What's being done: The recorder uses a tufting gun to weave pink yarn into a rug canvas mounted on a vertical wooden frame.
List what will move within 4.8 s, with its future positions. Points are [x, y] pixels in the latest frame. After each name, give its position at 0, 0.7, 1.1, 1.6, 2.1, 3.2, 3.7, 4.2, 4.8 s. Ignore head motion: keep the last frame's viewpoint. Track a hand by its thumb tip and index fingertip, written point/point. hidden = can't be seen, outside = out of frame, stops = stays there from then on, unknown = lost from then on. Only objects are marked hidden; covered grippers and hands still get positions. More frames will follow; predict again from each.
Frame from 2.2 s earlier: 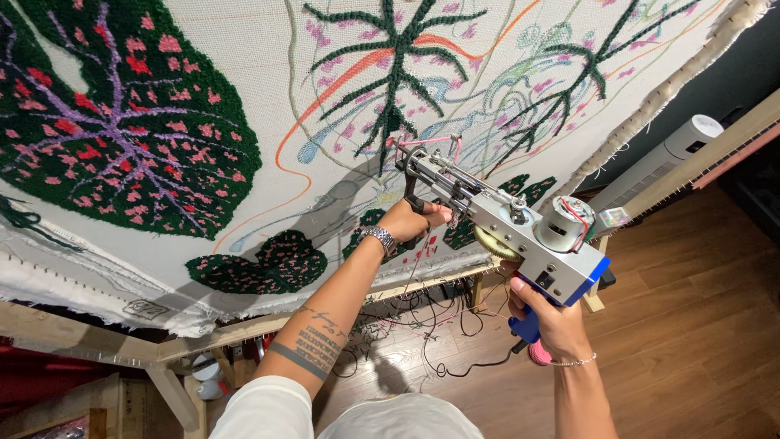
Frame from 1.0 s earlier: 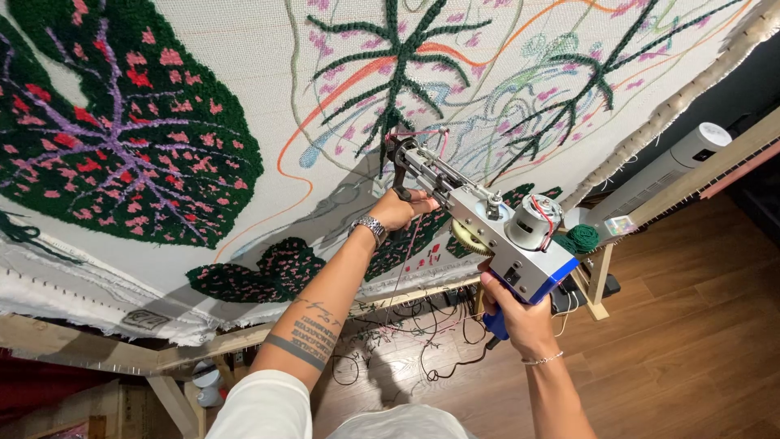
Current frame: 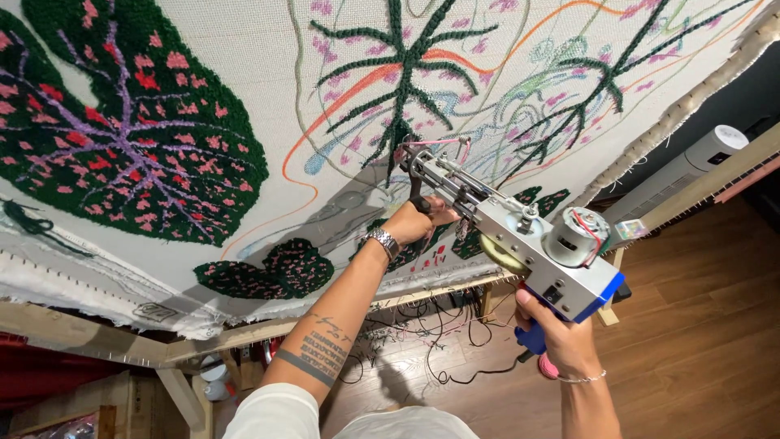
silver and blue tufting gun: [528, 244] [556, 250] [560, 259] [547, 261] [534, 252] [502, 229] [512, 220] [524, 233] [570, 254]
pink yarn strand: [441, 141] [467, 135] [471, 151] [464, 158] [455, 149] [440, 123] [453, 118] [454, 127] [476, 148]
left hand: [440, 222]/[443, 216] [458, 216]/[470, 209] [395, 160]/[413, 162] [435, 236]/[450, 205] [464, 223]/[464, 219] [451, 186]/[435, 192] [464, 184]/[448, 188] [465, 200]/[466, 186] [485, 217]/[488, 223]
right hand: [522, 296]/[528, 287] [556, 306]/[557, 289] [561, 318]/[563, 301] [546, 316]/[548, 308] [534, 306]/[536, 298] [493, 283]/[499, 275] [509, 275]/[512, 267] [522, 286]/[527, 283] [575, 312]/[578, 294]

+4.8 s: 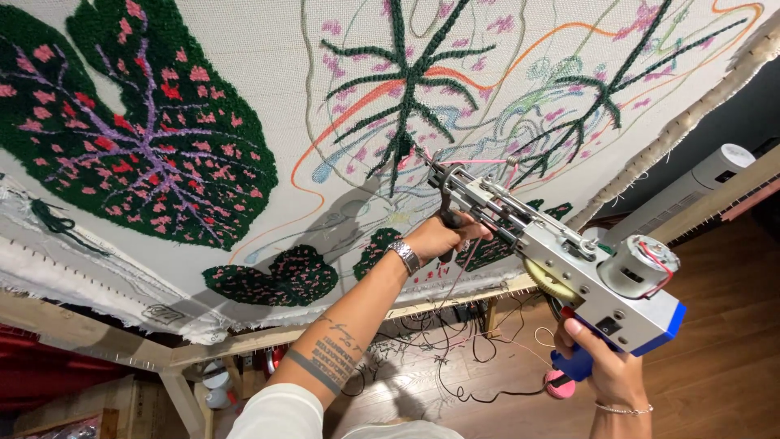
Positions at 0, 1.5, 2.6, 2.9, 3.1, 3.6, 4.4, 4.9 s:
silver and blue tufting gun: [567, 266] [556, 259] [521, 244] [513, 239] [512, 238] [526, 243] [573, 256] [592, 269]
pink yarn strand: [475, 161] [467, 158] [448, 142] [445, 137] [445, 136] [450, 136] [484, 133] [498, 141]
left hand: [484, 228]/[487, 234] [480, 231]/[473, 234] [458, 210]/[454, 219] [452, 203]/[452, 211] [448, 203]/[450, 209] [441, 212]/[458, 199] [483, 208]/[484, 206] [416, 168]/[441, 168]
right hand: [572, 324]/[575, 306] [565, 317]/[564, 298] [517, 294]/[520, 284] [504, 288]/[503, 278] [505, 286]/[506, 278] [522, 291]/[524, 280] [571, 320]/[561, 291] [593, 331]/[592, 300]

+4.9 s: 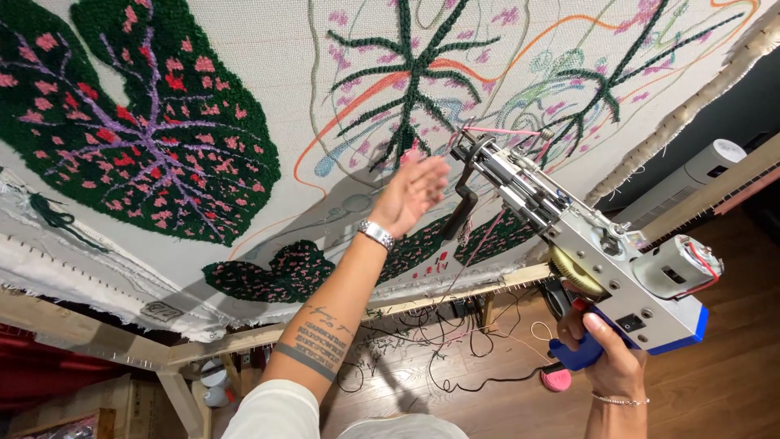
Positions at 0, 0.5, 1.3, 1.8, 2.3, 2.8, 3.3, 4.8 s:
silver and blue tufting gun: [591, 259] [587, 257] [579, 260] [574, 263] [572, 262] [570, 261] [559, 258] [543, 253]
pink yarn strand: [500, 132] [498, 136] [490, 144] [486, 148] [485, 150] [483, 151] [473, 153] [460, 153]
left hand: [416, 158]/[441, 159] [420, 162]/[431, 167] [422, 143]/[412, 146] [418, 160]/[407, 162] [414, 145]/[400, 147] [436, 174]/[422, 170] [468, 236]/[471, 206] [474, 227]/[467, 222]
right hand: [592, 318]/[591, 289] [590, 320]/[594, 292] [586, 323]/[584, 302] [581, 323]/[580, 301] [578, 322]/[576, 300] [576, 321]/[577, 300] [569, 318]/[568, 298] [553, 307]/[555, 293]

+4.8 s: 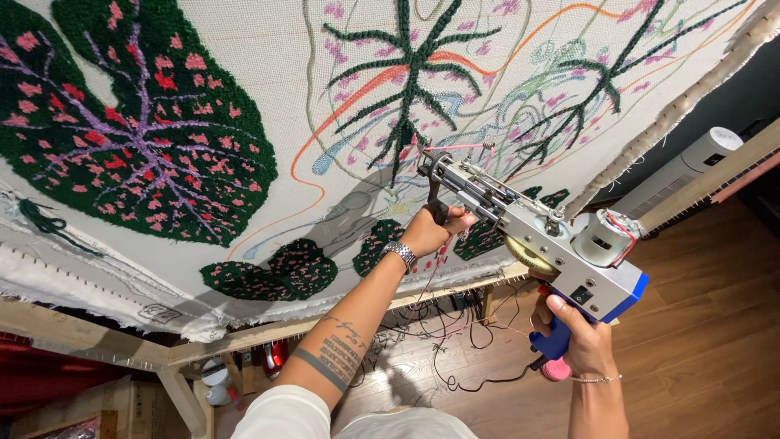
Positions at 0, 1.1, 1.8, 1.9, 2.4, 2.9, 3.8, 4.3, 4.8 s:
silver and blue tufting gun: [542, 246] [510, 231] [512, 226] [520, 232] [564, 254] [584, 249] [562, 253] [552, 259] [554, 259]
pink yarn strand: [457, 146] [440, 124] [447, 116] [448, 121] [474, 144] [496, 133] [473, 152] [463, 160] [465, 160]
left hand: [472, 221]/[465, 217] [454, 195]/[439, 198] [457, 190]/[444, 192] [452, 185]/[445, 183] [485, 216]/[484, 217] [473, 197]/[478, 190] [470, 228]/[460, 214] [460, 232]/[477, 212] [458, 229]/[471, 227]
right hand: [553, 301]/[555, 287] [504, 287]/[511, 279] [507, 282]/[509, 268] [515, 283]/[516, 272] [572, 313]/[573, 292] [594, 315]/[591, 290] [578, 315]/[572, 289] [567, 316]/[557, 291] [569, 317]/[561, 291]

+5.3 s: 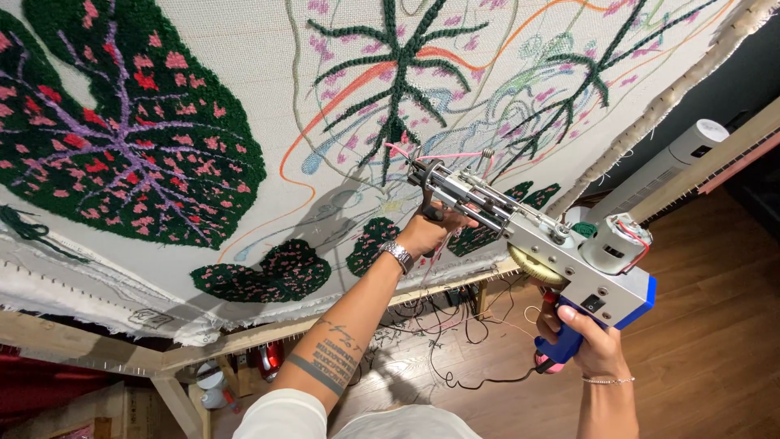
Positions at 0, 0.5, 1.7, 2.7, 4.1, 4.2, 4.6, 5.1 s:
silver and blue tufting gun: [547, 251] [551, 254] [579, 267] [584, 266] [575, 265] stops
pink yarn strand: [453, 155] [456, 156] [471, 173] stops
left hand: [464, 224]/[471, 215] [469, 221]/[478, 212] [416, 168]/[435, 171] [420, 173]/[424, 169] [420, 175]/[424, 174] [419, 175]/[422, 174] [396, 171]/[400, 172] [469, 255]/[468, 216]
right hand: [565, 311]/[556, 286] [571, 313]/[556, 284] [611, 332]/[586, 289] [610, 328]/[569, 293] [598, 326]/[576, 288] [602, 328]/[572, 290] [606, 328]/[578, 297] [603, 328]/[567, 291]

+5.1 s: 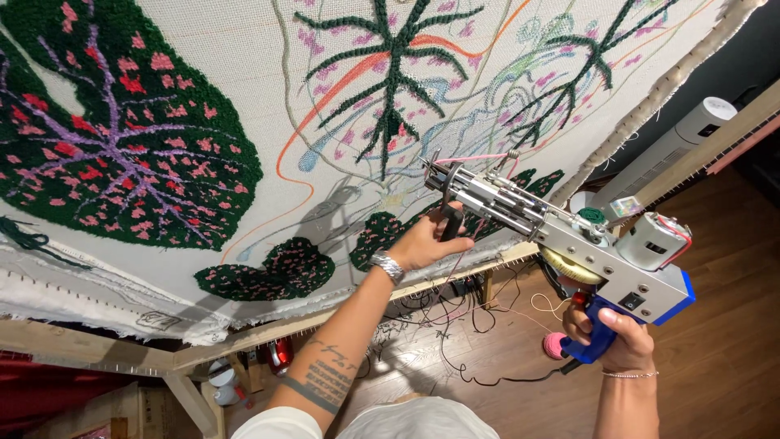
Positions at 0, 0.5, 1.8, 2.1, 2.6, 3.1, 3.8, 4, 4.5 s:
silver and blue tufting gun: [578, 251] [554, 239] [557, 244] [558, 246] [562, 245] [565, 244] [558, 233] [555, 230] [567, 243]
pink yarn strand: [469, 159] [446, 155] [453, 159] [452, 159] [452, 156] [455, 151] [455, 147] [452, 143] [468, 143]
left hand: [469, 247]/[467, 207] [459, 216]/[463, 223] [456, 220]/[455, 221] [458, 221]/[455, 222] [464, 215]/[463, 214] [474, 230]/[469, 229] [468, 226]/[471, 225] [466, 215]/[473, 214] [479, 215]/[480, 224]
right hand: [607, 316]/[570, 280] [590, 321]/[570, 274] [567, 307]/[552, 288] [569, 309]/[556, 288] [571, 309]/[547, 281] [576, 308]/[555, 282] [573, 301]/[554, 276] [587, 304]/[554, 265] [479, 293]/[477, 290]

